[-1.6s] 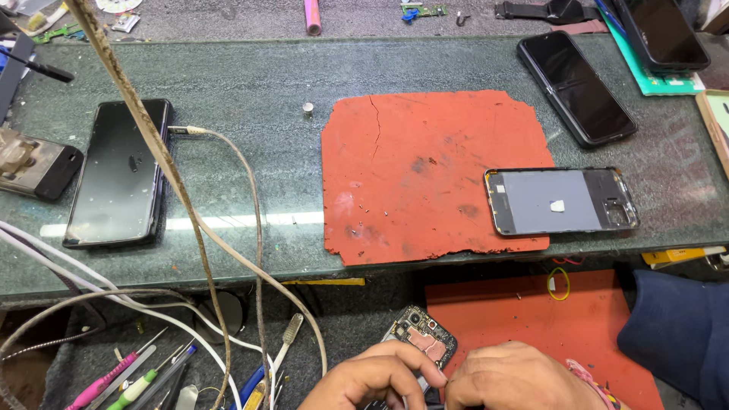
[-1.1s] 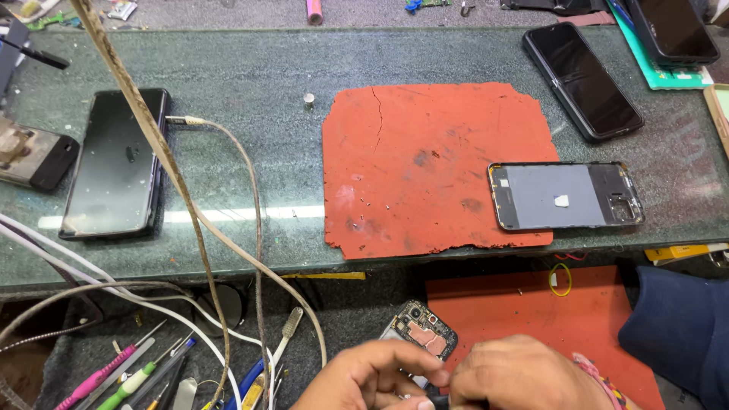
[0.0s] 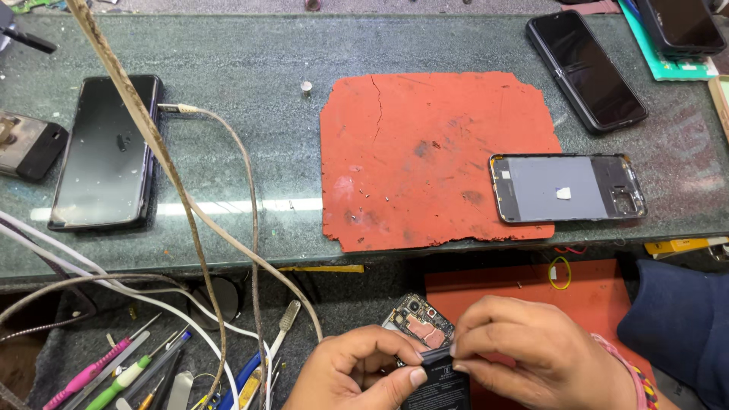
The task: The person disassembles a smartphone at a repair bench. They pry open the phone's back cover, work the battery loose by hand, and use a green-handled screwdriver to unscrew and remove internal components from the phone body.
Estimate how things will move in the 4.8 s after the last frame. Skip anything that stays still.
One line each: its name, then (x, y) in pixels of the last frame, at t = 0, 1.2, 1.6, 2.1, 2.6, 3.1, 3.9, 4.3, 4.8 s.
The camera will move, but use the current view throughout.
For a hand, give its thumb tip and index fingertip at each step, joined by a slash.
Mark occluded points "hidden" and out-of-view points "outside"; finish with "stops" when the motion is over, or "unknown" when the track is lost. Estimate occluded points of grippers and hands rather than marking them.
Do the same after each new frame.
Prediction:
black phone battery: (436, 382) (434, 384) (425, 381) (432, 373) (432, 379) (429, 378) (430, 381) (424, 359) (424, 362)
left hand: (414, 380)/(413, 365) (413, 383)/(415, 376) (428, 382)/(412, 327) (413, 375)/(416, 354) (415, 374)/(416, 351) (417, 374)/(412, 350) (412, 377)/(394, 362) (396, 357)/(393, 323) (400, 361)/(400, 334)
right hand: (464, 373)/(461, 351) (456, 373)/(445, 355) (451, 380)/(448, 358) (448, 373)/(440, 354) (441, 374)/(437, 350) (440, 380)/(438, 356) (444, 383)/(431, 367) (442, 374)/(429, 344) (439, 364)/(427, 349)

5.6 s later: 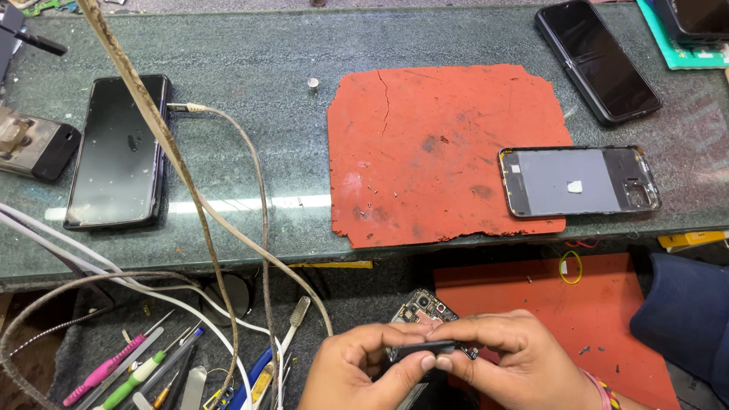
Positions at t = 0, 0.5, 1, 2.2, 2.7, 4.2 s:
black phone battery: (428, 353) (428, 363) (434, 379) (439, 369) (445, 374) (433, 364)
left hand: (426, 361)/(429, 342) (432, 374)/(432, 351) (438, 387)/(438, 362) (424, 362)/(427, 341) (430, 371)/(432, 347) (432, 385)/(435, 341)
right hand: (446, 364)/(429, 338) (451, 364)/(439, 348) (458, 385)/(446, 364) (457, 373)/(447, 345) (455, 371)/(454, 351) (467, 355)/(459, 341)

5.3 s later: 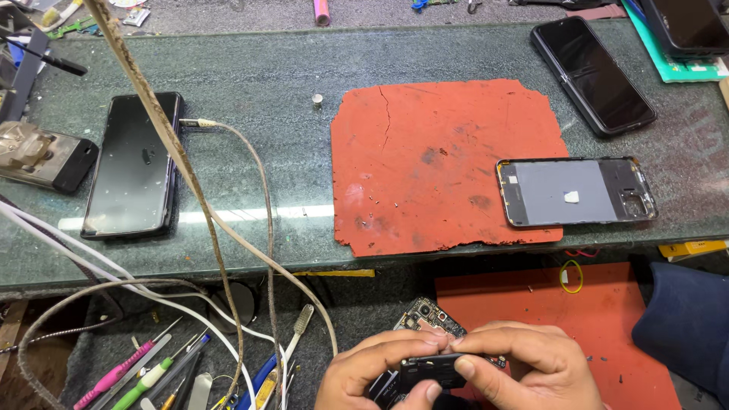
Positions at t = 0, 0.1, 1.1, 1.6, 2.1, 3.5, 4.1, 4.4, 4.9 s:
black phone battery: (434, 372) (438, 373) (436, 366) (440, 370) (509, 327) (440, 363) (437, 366) (432, 363) (437, 368)
opened phone body with exposed circuit board: (411, 350) (411, 350) (411, 350) (411, 350) (415, 360) (436, 342) (435, 346) (431, 344) (437, 347)
left hand: (433, 386)/(435, 349) (427, 376)/(436, 346) (416, 370)/(421, 348) (435, 381)/(431, 351) (401, 346)/(392, 308) (402, 343)/(407, 306) (417, 359)/(417, 316) (411, 356)/(411, 313) (416, 364)/(414, 319)
right hand: (465, 368)/(461, 351) (465, 369)/(460, 350) (472, 376)/(444, 353) (461, 363)/(454, 352) (550, 279)/(534, 272) (478, 330)/(463, 317) (473, 341)/(472, 319) (464, 344)/(452, 318) (465, 349)/(443, 320)

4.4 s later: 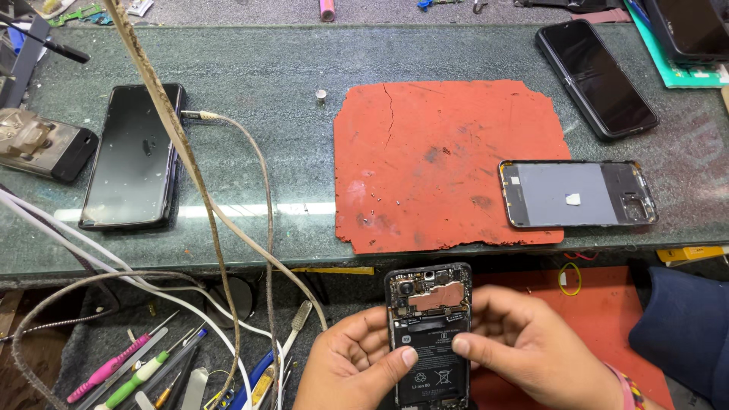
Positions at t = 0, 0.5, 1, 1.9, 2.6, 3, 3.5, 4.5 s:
black phone battery: (431, 362) (435, 367) (440, 371) (445, 377) (441, 385) (438, 387) (437, 394) (443, 392)
opened phone body with exposed circuit board: (431, 343) (437, 346) (444, 352) (449, 359) (441, 366) stops
left hand: (410, 354)/(411, 311) (415, 363)/(414, 318) (420, 371)/(423, 331) (425, 379)/(430, 339) (424, 369)/(425, 341) (423, 374)/(425, 349) (420, 378)/(424, 361) (424, 379)/(432, 347)
right hand: (463, 343)/(452, 317) (464, 349)/(443, 319) (467, 349)/(451, 326) (473, 358)/(461, 345) (456, 369)/(446, 349) (452, 375)/(447, 353) (460, 386)/(456, 363) (455, 372)/(450, 348)

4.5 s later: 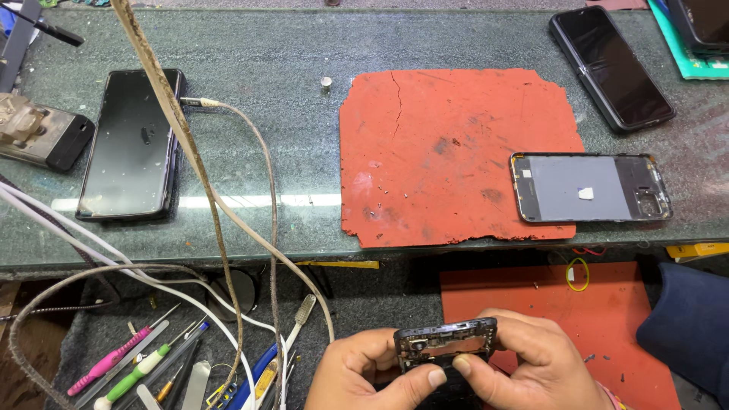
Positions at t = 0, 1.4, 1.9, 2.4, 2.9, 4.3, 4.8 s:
black phone battery: (451, 389) (448, 393) (454, 405) (449, 397) (450, 398) (448, 396) (456, 389)
opened phone body with exposed circuit board: (448, 364) (446, 370) (450, 379) (449, 373) (450, 373) (446, 370) (450, 362)
left hand: (433, 376)/(440, 343) (428, 378)/(431, 359) (434, 396)/(438, 372) (429, 380)/(434, 361) (428, 385)/(436, 366) (428, 376)/(438, 361) (428, 369)/(436, 333)
right hand: (463, 369)/(458, 345) (461, 376)/(461, 355) (468, 382)/(468, 367) (467, 383)/(469, 362) (468, 378)/(472, 362) (465, 381)/(457, 356) (465, 357)/(445, 336)

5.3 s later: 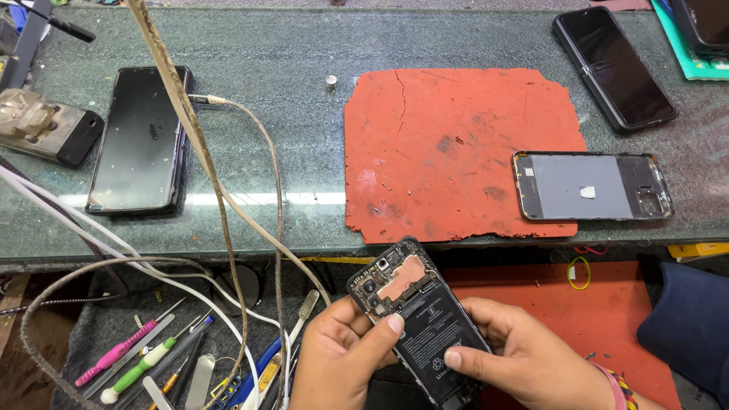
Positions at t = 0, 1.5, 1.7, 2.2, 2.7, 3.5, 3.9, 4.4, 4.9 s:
black phone battery: (439, 342) (417, 350) (405, 360) hidden hidden hidden hidden hidden hidden
opened phone body with exposed circuit board: (424, 323) (406, 325) (403, 329) (395, 346) (399, 357) (447, 369) (455, 369) (454, 371) (393, 354)
left hand: (396, 323)/(399, 293) (381, 310)/(393, 289) (385, 310)/(405, 296) (378, 320)/(431, 334) (398, 347)/(440, 341) (429, 356)/(459, 364) (437, 359)/(458, 367) (438, 359)/(455, 364) (386, 317)/(423, 342)
right hand: (452, 360)/(430, 320) (466, 327)/(454, 308) (448, 332)/(442, 315) (474, 388)/(453, 361) (476, 355)/(474, 341) (464, 361)/(472, 350) (469, 366)/(478, 356) (471, 369)/(480, 362) (496, 373)/(505, 366)

